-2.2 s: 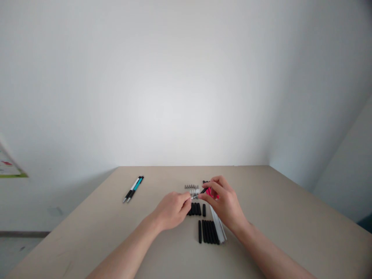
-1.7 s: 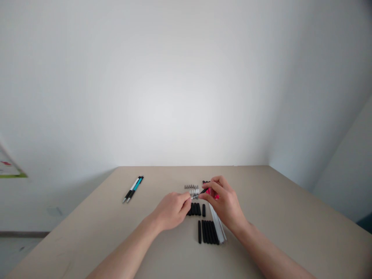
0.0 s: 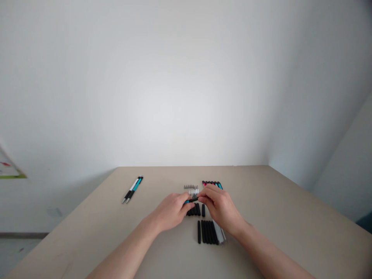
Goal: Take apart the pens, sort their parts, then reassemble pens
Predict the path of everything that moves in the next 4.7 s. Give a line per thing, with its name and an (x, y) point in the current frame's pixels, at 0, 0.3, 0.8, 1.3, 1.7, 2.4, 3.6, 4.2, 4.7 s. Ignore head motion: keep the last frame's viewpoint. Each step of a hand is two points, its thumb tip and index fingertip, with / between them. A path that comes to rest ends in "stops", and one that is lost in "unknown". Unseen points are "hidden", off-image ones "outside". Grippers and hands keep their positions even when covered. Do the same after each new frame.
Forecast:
left hand: (193, 203)/(190, 209) (194, 204)/(190, 210) (191, 202)/(193, 207) (192, 203)/(193, 205) (191, 203)/(192, 204) (191, 203)/(192, 201) (192, 203)/(193, 201) (191, 202)/(193, 205) (187, 200)/(190, 203)
right hand: (202, 195)/(199, 201) (202, 196)/(201, 203) (201, 195)/(203, 204) (200, 195)/(207, 211) (199, 199)/(208, 212) (199, 198)/(210, 212) (198, 199)/(208, 215) stops

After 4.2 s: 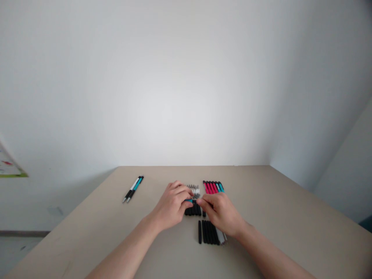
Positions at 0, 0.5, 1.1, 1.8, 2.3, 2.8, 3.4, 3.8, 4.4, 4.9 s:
teal pen: (189, 201) (189, 200) (186, 190) (188, 191) (189, 191) (190, 194) (191, 196) (192, 197) (191, 200) (191, 202)
black pen barrel tube: (195, 201) (195, 201) (190, 188) (191, 190) (192, 190) (192, 194) (193, 196) hidden hidden hidden
black rubber pen grip: (204, 214) (204, 214) (204, 214) (205, 202) (202, 196) (204, 193) (198, 195) (195, 197) (195, 200) (193, 202)
left hand: (192, 202)/(193, 205) (187, 200)/(191, 203) (185, 192)/(187, 196) (185, 192)/(184, 199) (186, 193)/(186, 200) (187, 195)/(189, 201) (189, 198)/(188, 205) (191, 199)/(192, 204) (192, 201)/(195, 201) (194, 203)/(194, 207)
right hand: (198, 199)/(208, 215) (198, 200)/(209, 215) (206, 201)/(203, 201) (209, 207)/(199, 197) (206, 202)/(199, 183) (206, 197)/(198, 186) (201, 193)/(200, 195) (198, 196)/(198, 199) (202, 200)/(198, 201) (199, 200)/(202, 213)

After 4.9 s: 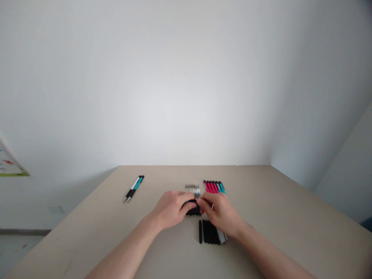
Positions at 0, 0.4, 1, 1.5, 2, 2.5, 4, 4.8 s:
teal pen: (191, 201) (192, 202) (192, 203) (192, 201) (192, 199) (187, 197) (189, 190) (189, 190)
black rubber pen grip: (194, 201) (195, 202) (195, 203) (194, 201) (194, 199) (191, 196) (190, 190) (190, 190)
left hand: (194, 203)/(195, 206) (193, 204)/(194, 207) (193, 205)/(193, 209) (190, 201)/(189, 207) (190, 199)/(188, 207) (193, 197)/(190, 199) (188, 192)/(186, 200) (188, 192)/(187, 199)
right hand: (200, 200)/(203, 213) (200, 202)/(203, 214) (199, 204)/(202, 216) (209, 193)/(203, 195) (208, 197)/(199, 195) (210, 194)/(200, 192) (199, 192)/(195, 189) (207, 190)/(202, 190)

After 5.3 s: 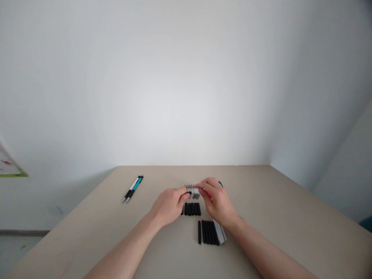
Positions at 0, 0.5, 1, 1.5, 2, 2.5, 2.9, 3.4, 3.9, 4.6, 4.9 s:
silver pen tip: (196, 187) (194, 192) (193, 195) stops
left hand: (187, 194)/(187, 201) (189, 196)/(188, 204) (191, 198)/(190, 205) (191, 198)/(191, 203) (192, 199)/(191, 206) stops
right hand: (202, 189)/(194, 187) (198, 193)/(193, 194) (195, 195)/(194, 198) (197, 195)/(196, 201) (196, 196)/(200, 207) (195, 195)/(200, 209) (195, 196)/(200, 209) (195, 196)/(200, 210) (195, 198)/(200, 211) (196, 200)/(202, 212) (195, 197)/(200, 211)

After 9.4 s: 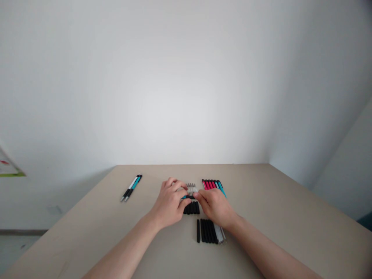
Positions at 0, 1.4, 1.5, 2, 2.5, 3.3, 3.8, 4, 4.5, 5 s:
teal pen: (187, 197) (159, 179) (156, 182) (150, 183) (144, 181) (142, 180) (142, 180) (143, 180) (137, 189) (137, 189)
black rubber pen grip: (190, 197) hidden hidden hidden hidden hidden hidden hidden (135, 195) (135, 195)
silver pen tip: (194, 197) hidden hidden hidden hidden hidden hidden hidden (132, 201) (132, 201)
teal pen upper barrel: (223, 189) (223, 189) (223, 189) (223, 189) (223, 189) (223, 189) (223, 189) (223, 189) (220, 183) (219, 180)
left hand: (189, 198)/(190, 200) (158, 184)/(159, 183) (153, 184)/(153, 184) (144, 186)/(144, 188) (139, 186)/(139, 187) (137, 186)/(135, 184) (137, 186)/(137, 184) (137, 187)/(137, 184) (173, 185)/(179, 180) (180, 191)/(187, 187)
right hand: (196, 194)/(203, 207) (193, 195)/(198, 205) (194, 195)/(200, 206) (195, 196)/(204, 208) (196, 196)/(204, 208) (196, 196)/(205, 209) (196, 197)/(204, 209) (199, 192)/(206, 204) (229, 191)/(224, 187) (228, 188)/(223, 182)

